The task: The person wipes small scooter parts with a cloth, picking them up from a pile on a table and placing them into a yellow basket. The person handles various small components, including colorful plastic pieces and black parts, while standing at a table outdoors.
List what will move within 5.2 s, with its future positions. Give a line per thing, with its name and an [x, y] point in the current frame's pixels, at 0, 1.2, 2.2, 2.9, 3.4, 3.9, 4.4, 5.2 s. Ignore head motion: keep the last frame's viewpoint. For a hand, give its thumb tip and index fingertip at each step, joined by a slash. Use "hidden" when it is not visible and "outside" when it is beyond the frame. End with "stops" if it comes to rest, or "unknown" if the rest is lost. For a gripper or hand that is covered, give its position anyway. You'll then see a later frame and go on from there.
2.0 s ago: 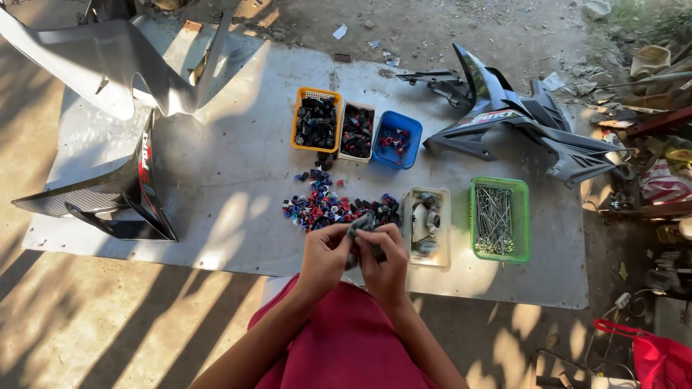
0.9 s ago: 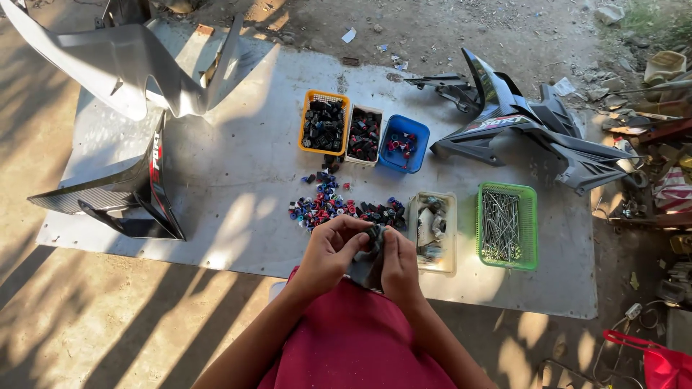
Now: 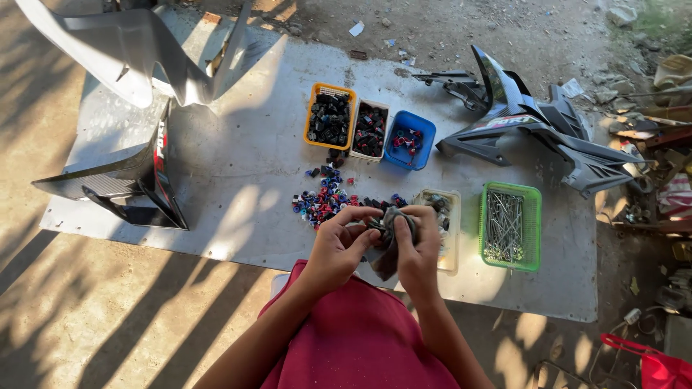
grey-green cloth: [389, 243] [380, 238] [373, 215] [367, 199] [393, 220] [378, 202] [373, 214] [380, 232]
small black switch: [377, 227] [363, 216] [368, 202] hidden hidden hidden hidden hidden
small black switch: hidden hidden hidden hidden hidden [356, 205] [363, 221] [373, 217]
left hand: [377, 233]/[381, 215] [356, 219]/[362, 201] [363, 206]/[370, 198] [340, 129]/[340, 124] [343, 196]/[341, 185] [353, 210]/[351, 200] [369, 224]/[374, 212] [379, 230]/[383, 208]
right hand: [400, 215]/[395, 225] [384, 234]/[387, 230] [377, 205]/[375, 208] [393, 208]/[386, 206] [424, 223]/[423, 220] [383, 216]/[381, 202] [376, 223]/[377, 215] [388, 230]/[386, 220]

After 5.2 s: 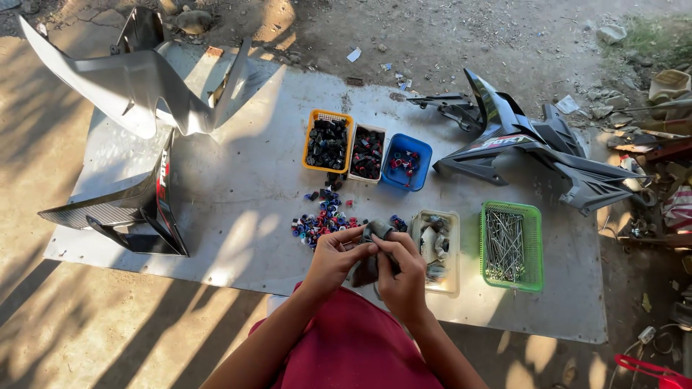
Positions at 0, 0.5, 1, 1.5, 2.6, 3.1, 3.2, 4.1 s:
grey-green cloth: [373, 249] [378, 252] [380, 252] [371, 258] [386, 248] [375, 253] [379, 251] [394, 248]
small black switch: [367, 234] [371, 238] [372, 236] [371, 235] [374, 243] [373, 227] [372, 229] [350, 243]
left hand: [373, 247]/[377, 226] [373, 249]/[376, 238] [369, 241]/[376, 231] [361, 238]/[370, 227] [375, 257]/[379, 241] [369, 234]/[374, 223] [365, 232]/[374, 223] [336, 209]/[353, 233]
right hand: [381, 247]/[378, 238] [386, 244]/[383, 233] [386, 247]/[385, 239] [389, 238]/[384, 231] [397, 238]/[388, 233] [389, 239]/[389, 237] [393, 235]/[392, 232] [413, 224]/[416, 220]

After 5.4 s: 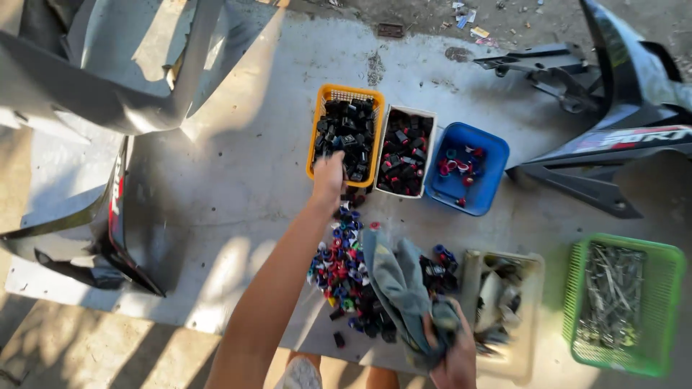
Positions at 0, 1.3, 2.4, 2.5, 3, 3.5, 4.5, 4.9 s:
grey-green cloth: [403, 294] [459, 358] outside outside outside outside outside outside
black switch with red button: hidden [354, 265] outside outside outside outside outside outside
left hand: [338, 153]/[341, 160] [367, 272]/[363, 267] outside outside outside outside outside outside
right hand: [455, 309]/[439, 296] [472, 388]/[486, 367] outside outside outside outside outside outside

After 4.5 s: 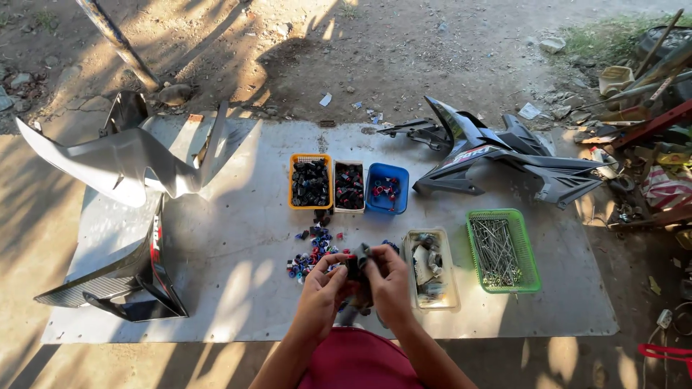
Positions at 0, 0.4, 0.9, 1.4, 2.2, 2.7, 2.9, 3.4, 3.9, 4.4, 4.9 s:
grey-green cloth: [362, 276] [356, 286] [362, 288] [366, 275] [363, 282] [361, 294] [363, 294] [366, 245] [358, 283] [368, 281] [385, 270]
black switch with red button: [351, 265] [354, 260] [361, 260] [360, 265] [353, 268] [346, 278] [347, 279] [341, 271] [341, 190] hidden hidden
left hand: [344, 267]/[348, 258] [351, 266]/[354, 257] [361, 267]/[359, 255] [361, 269]/[359, 257] [346, 269]/[353, 262] [341, 283]/[342, 273] [343, 282]/[342, 270] [339, 270]/[343, 266] [344, 189]/[340, 188] [348, 245]/[345, 239] [346, 267]/[342, 257]
right hand: [367, 260]/[365, 257] [363, 265]/[361, 263] [366, 267]/[361, 265] [367, 268]/[366, 261] [369, 260]/[369, 258] [351, 285]/[354, 282] [353, 284]/[358, 281] [349, 272]/[347, 260] [363, 278]/[368, 268] [376, 279]/[379, 279] [415, 269]/[408, 266]

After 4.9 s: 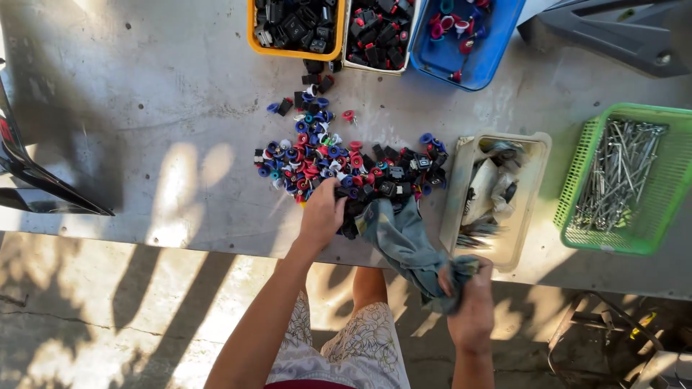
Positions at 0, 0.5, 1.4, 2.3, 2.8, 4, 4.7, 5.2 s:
grey-green cloth: [413, 251] [370, 297] outside outside outside outside outside outside
black rectangular switch: hidden [375, 320] outside outside outside outside outside outside
left hand: [346, 200]/[340, 184] [374, 342]/[380, 296] outside outside outside outside outside outside
right hand: [472, 274]/[459, 258] [399, 319]/[405, 305] outside outside outside outside outside outside

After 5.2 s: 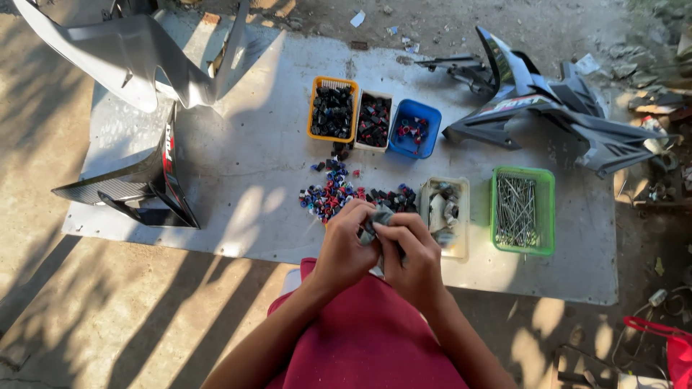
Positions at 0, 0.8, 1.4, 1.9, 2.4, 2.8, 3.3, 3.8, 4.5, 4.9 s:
grey-green cloth: [379, 225] [399, 240] [364, 226] [377, 211] [370, 213] [375, 218] [377, 206] [382, 216] [388, 176] [387, 161]
black rectangular switch: [367, 225] [379, 214] [354, 218] [327, 133] hidden hidden hidden hidden hidden hidden
small black plastic part: hidden hidden hidden hidden hidden [360, 193] [368, 204] [374, 205] [386, 159] [371, 152]
left hand: [382, 235]/[379, 220] [382, 228]/[382, 210] [361, 206]/[370, 208] [329, 130]/[328, 134] unknown
right hand: [389, 226]/[387, 220] [410, 230]/[408, 225] [377, 224]/[378, 217] [396, 201]/[398, 197] [382, 210]/[379, 207] [388, 217]/[393, 204] [379, 211]/[378, 203] [389, 205]/[388, 201] [395, 170]/[396, 168] [398, 160]/[403, 157]

